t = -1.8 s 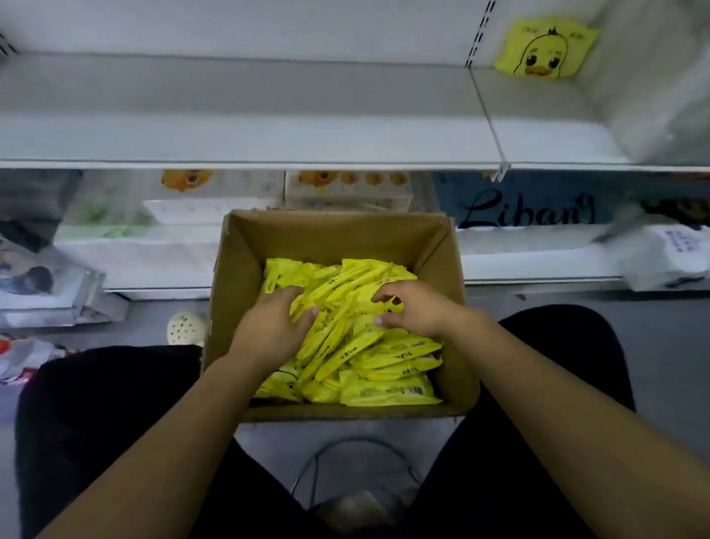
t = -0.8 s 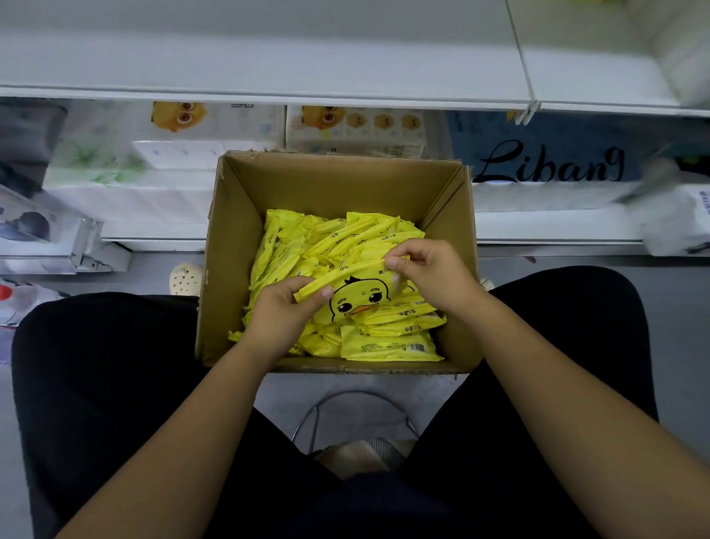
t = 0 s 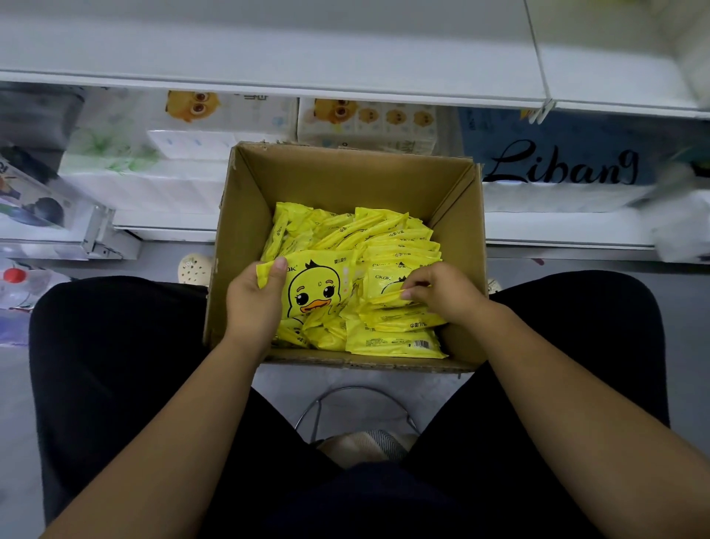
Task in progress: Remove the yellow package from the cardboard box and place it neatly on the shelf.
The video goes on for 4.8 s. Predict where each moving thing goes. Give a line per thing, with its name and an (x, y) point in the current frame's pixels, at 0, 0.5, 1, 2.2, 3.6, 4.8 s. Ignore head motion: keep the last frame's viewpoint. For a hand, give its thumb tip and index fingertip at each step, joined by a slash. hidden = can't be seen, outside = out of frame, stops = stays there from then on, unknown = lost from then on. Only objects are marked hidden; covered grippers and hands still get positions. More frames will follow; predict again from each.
yellow duck wipes pack: (311, 287) (327, 297) (366, 315) (539, 155) (561, 68) (636, 30)
yellow duck wipes pack: (390, 291) (385, 303) (409, 274) (545, 71) (645, 2) outside
left hand: (283, 254)/(293, 270) (334, 248)/(336, 252) (367, 227)/(359, 240) (523, 44)/(492, 77) outside/(586, 23) outside
right hand: (401, 295)/(403, 295) (388, 265)/(384, 275) (418, 221)/(413, 231) (664, 58)/(597, 80) (669, 25)/(687, 15) (642, 28)/(656, 23)

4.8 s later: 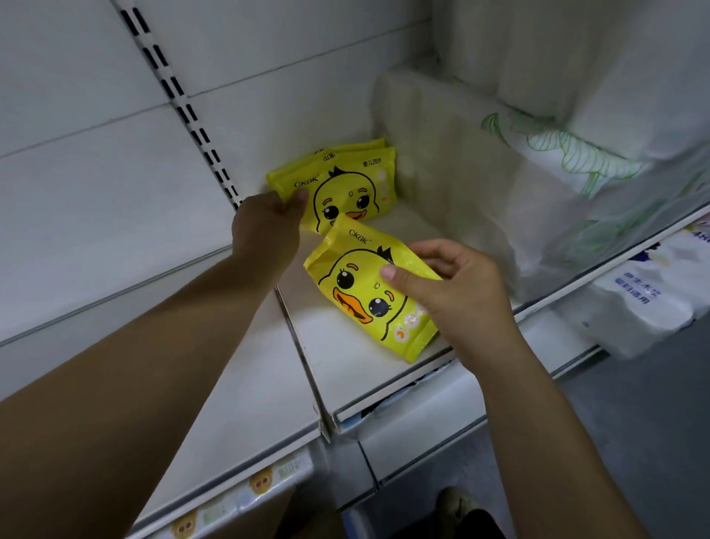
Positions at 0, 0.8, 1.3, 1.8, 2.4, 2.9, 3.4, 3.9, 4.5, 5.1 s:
yellow duck wipes pack: (375, 289) (356, 308) (282, 460) outside outside outside (290, 446) (341, 268) (358, 209) (351, 206)
yellow duck wipes pack: (342, 193) (345, 179) stops
left hand: (302, 186)/(294, 223) (280, 230)/(303, 262) outside outside outside outside outside/(258, 512) (354, 252)/(309, 264) (370, 186)/(341, 180) (337, 182)/(305, 171)
right hand: (385, 273)/(400, 254) (371, 299)/(380, 269) (360, 444)/(315, 472) outside outside outside (369, 437)/(351, 454) (423, 326)/(425, 315) (414, 315)/(417, 295) (413, 312)/(411, 300)

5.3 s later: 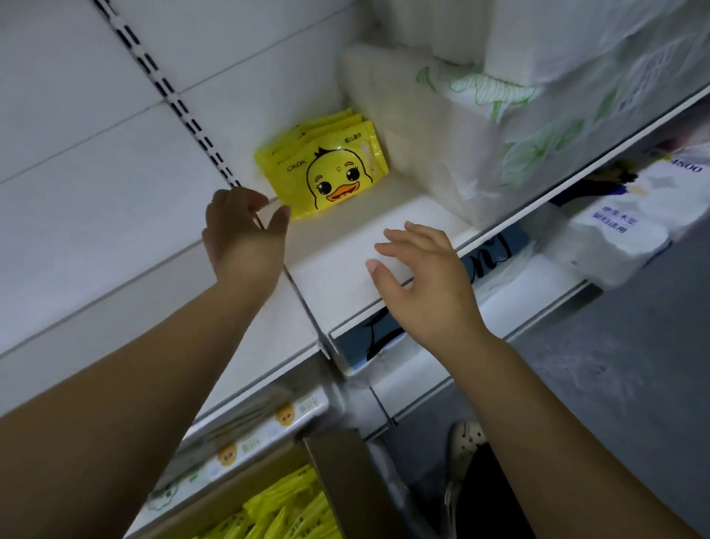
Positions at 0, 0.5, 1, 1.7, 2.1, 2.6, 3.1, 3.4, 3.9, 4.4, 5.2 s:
yellow duck wipes pack: hidden hidden outside outside outside outside outside outside outside outside (243, 311)
left hand: (286, 207)/(270, 205) outside/(142, 525) outside outside outside outside outside outside outside outside (166, 352)/(197, 379)
right hand: (374, 262)/(377, 250) (250, 519)/(252, 459) outside outside outside outside outside outside outside outside (335, 259)/(313, 260)

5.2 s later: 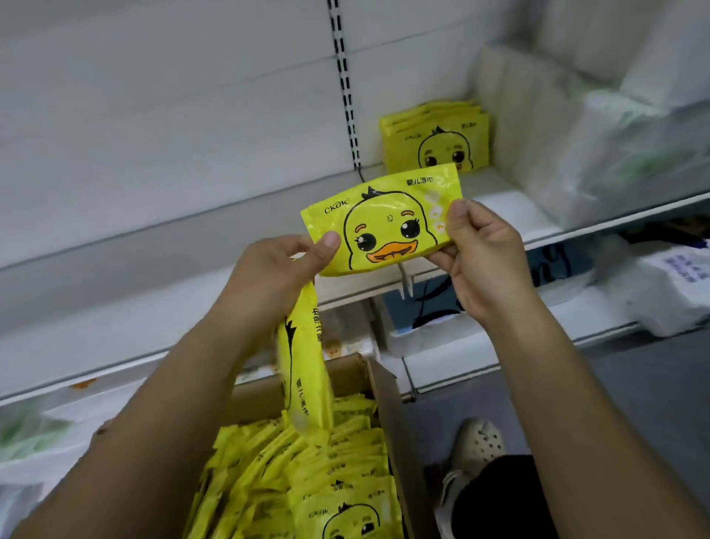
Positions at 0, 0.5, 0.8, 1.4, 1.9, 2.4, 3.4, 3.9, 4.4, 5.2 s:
yellow duck wipes pack: (384, 221) (432, 185) (451, 166) (452, 152) stops
yellow duck wipes pack: (306, 361) (360, 255) (392, 228) (422, 214) (416, 214) (384, 286) (387, 301) (439, 236) (476, 211) (472, 167)
left hand: (334, 229)/(334, 262) (379, 175)/(372, 187) (407, 156)/(402, 166) (415, 150)/(415, 152) (349, 153)/(369, 174) (326, 266)/(342, 276) (329, 320)/(341, 325) (375, 271)/(387, 274) (441, 224)/(433, 219) (446, 162)/(419, 170)
right hand: (452, 208)/(433, 205) (471, 183)/(481, 175) (472, 174)/(485, 150) (472, 176)/(482, 150) (492, 141)/(455, 161) (425, 249)/(410, 257) (441, 234)/(422, 266) (507, 234)/(498, 232) (538, 209)/(531, 208) (483, 222)/(498, 215)

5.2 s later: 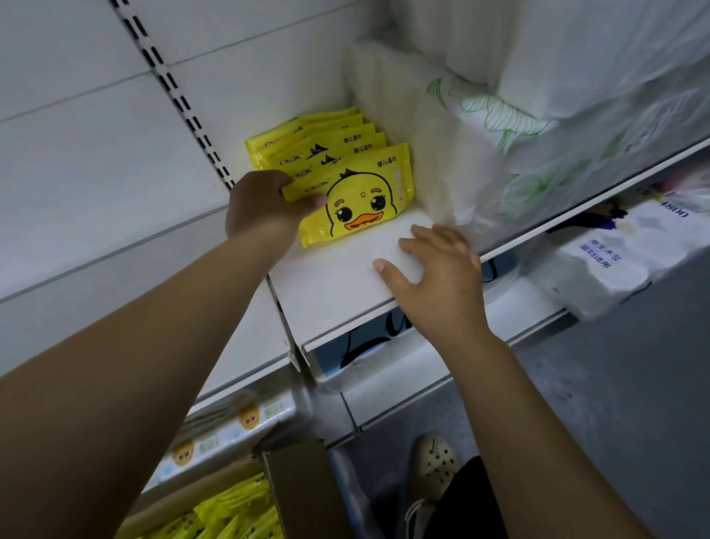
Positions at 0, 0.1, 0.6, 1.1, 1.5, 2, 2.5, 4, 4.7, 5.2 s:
yellow duck wipes pack: (355, 197) (355, 196) (350, 180) stops
yellow duck wipes pack: hidden hidden hidden hidden hidden outside outside outside (278, 252) (297, 228)
yellow duck wipes pack: hidden hidden hidden hidden hidden hidden hidden (169, 473) (431, 228) (383, 302)
left hand: (328, 191)/(298, 202) (326, 191)/(295, 192) (253, 305)/(234, 292) outside outside outside outside (5, 511)/outside (212, 234)/(232, 241) (230, 221)/(247, 218)
right hand: (380, 259)/(400, 244) (378, 261)/(398, 242) (336, 305)/(348, 283) outside outside outside outside (262, 371)/(251, 401) (449, 238)/(454, 224) (410, 290)/(407, 273)

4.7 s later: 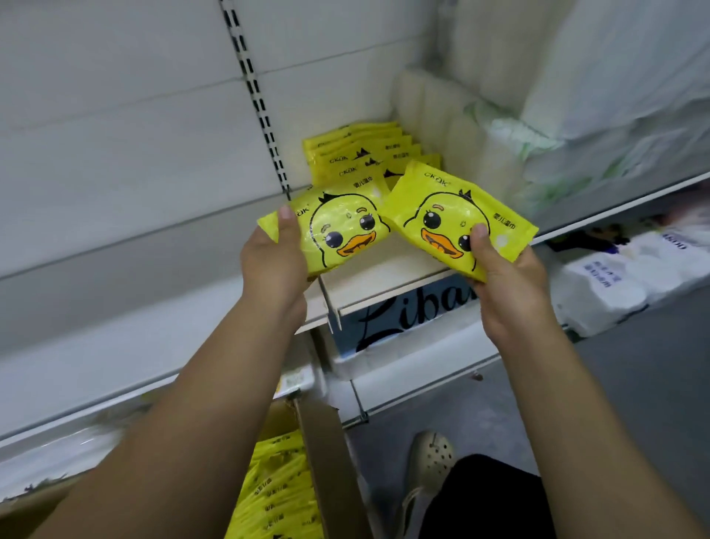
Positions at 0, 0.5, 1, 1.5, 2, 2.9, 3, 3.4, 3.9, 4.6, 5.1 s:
yellow duck wipes pack: (333, 226) (347, 211) (402, 216) (400, 210) (400, 204) (402, 183) (402, 183) (402, 183) (402, 183) hidden hidden
yellow duck wipes pack: (457, 220) (411, 279) (433, 266) (440, 261) (435, 262) (421, 239) (417, 236) (405, 217) (408, 217) (408, 217) hidden
left hand: (285, 205)/(300, 212) (297, 198)/(309, 198) (355, 201)/(372, 204) (350, 192)/(366, 192) (375, 218)/(365, 215) (388, 260)/(376, 244) (384, 256)/(370, 239) (387, 243)/(375, 233) (353, 266)/(335, 254) outside outside
right hand: (472, 229)/(477, 219) (435, 268)/(434, 256) (463, 253)/(455, 242) (470, 250)/(462, 242) (461, 248)/(458, 244) (447, 234)/(456, 221) (446, 231)/(459, 219) (434, 236)/(457, 222) (410, 291)/(431, 259) outside/(193, 528) outside

